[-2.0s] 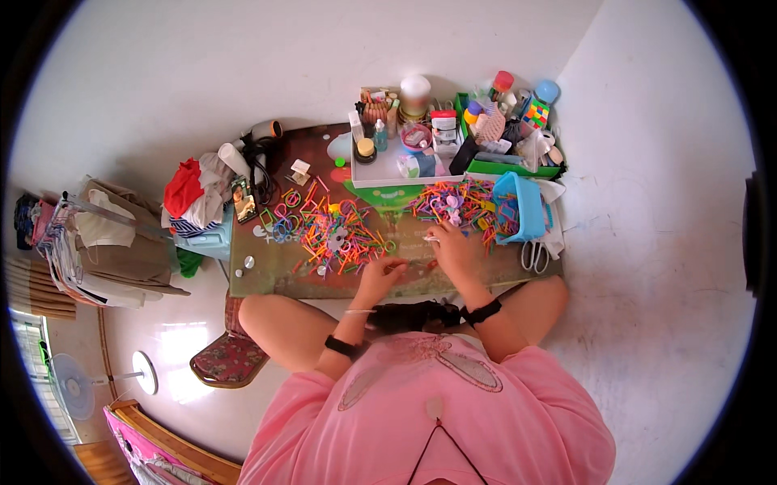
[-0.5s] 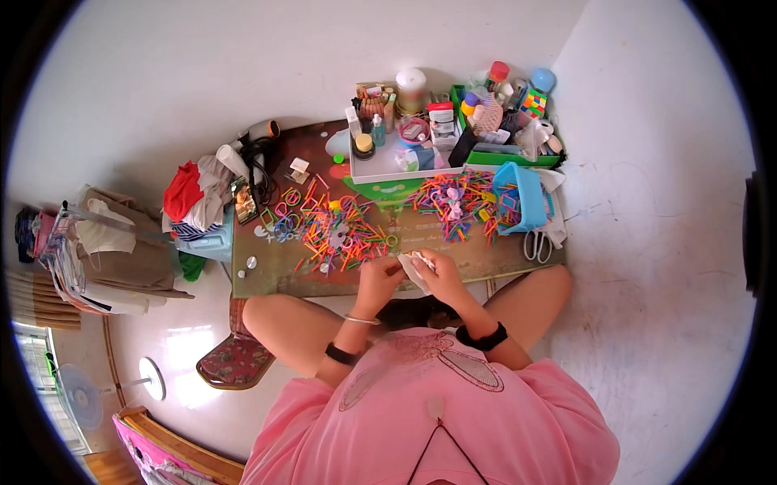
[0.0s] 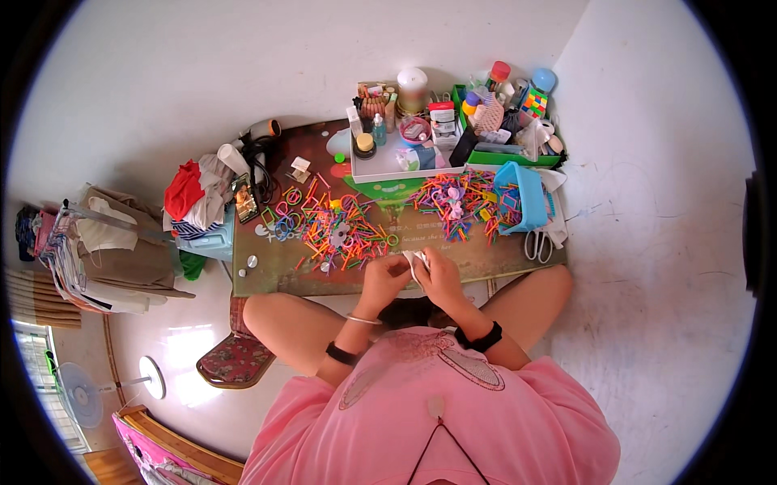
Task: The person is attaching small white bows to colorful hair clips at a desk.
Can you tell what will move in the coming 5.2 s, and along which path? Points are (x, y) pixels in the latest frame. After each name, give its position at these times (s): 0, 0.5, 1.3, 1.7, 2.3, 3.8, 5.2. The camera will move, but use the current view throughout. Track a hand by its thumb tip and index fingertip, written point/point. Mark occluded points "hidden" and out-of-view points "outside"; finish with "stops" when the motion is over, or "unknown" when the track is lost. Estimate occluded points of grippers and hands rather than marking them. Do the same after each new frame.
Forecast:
crumpled white wipe: (415, 262) (416, 263) (441, 261) (468, 237) (439, 253) (422, 254) (417, 258)
left hand: (412, 271)/(409, 267) (404, 270)/(399, 268) (371, 257)/(366, 258) (341, 242)/(338, 239) (407, 259)/(409, 256) (409, 264)/(406, 263) (405, 269)/(410, 270)
right hand: (416, 260)/(423, 259) (416, 258)/(417, 255) (437, 256)/(441, 257) (463, 240)/(472, 240) (432, 249)/(432, 250) (420, 257)/(415, 252) (413, 260)/(413, 261)

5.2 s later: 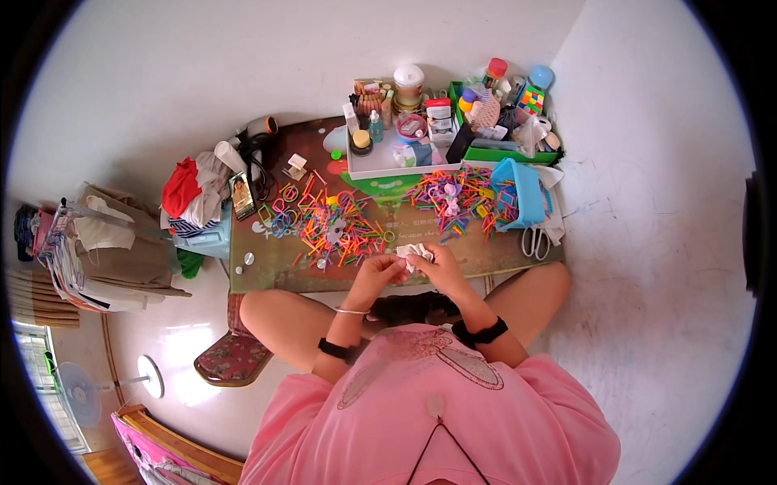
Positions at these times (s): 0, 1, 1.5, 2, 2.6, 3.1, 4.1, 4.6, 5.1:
crumpled white wipe: (414, 255) (446, 239) (411, 256) (408, 256) (414, 257) (416, 254) (416, 260) (423, 266) (456, 235)
left hand: (402, 265)/(407, 266) (343, 242)/(337, 234) (398, 260)/(398, 258) (396, 254)/(395, 253) (400, 260)/(399, 252) (388, 248)/(390, 245) (406, 271)/(396, 256) (395, 287)/(394, 273) (327, 240)/(323, 236)
right hand: (410, 256)/(410, 257) (448, 245)/(450, 233) (417, 261)/(418, 254) (408, 258)/(404, 253) (409, 261)/(406, 256) (413, 262)/(415, 254) (407, 268)/(407, 262) (414, 276)/(416, 273) (454, 238)/(461, 231)

